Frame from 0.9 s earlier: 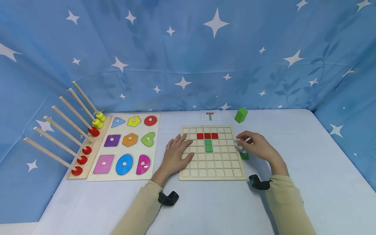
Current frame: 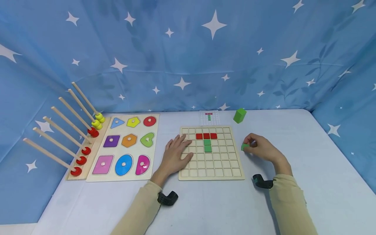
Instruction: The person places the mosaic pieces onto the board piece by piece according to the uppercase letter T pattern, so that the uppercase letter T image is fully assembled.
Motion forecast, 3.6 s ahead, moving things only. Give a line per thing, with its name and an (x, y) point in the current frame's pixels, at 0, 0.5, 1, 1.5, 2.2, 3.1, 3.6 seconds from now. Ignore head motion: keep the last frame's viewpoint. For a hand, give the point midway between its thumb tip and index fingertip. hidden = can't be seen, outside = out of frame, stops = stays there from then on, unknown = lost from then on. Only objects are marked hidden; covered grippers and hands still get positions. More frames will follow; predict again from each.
green square mosaic tile: (244, 147) (240, 144) (237, 142) (230, 144) (222, 147) (213, 152) (209, 155)
right hand: (248, 146) (245, 141) (242, 140) (235, 141) (226, 145) (218, 149) (214, 153)

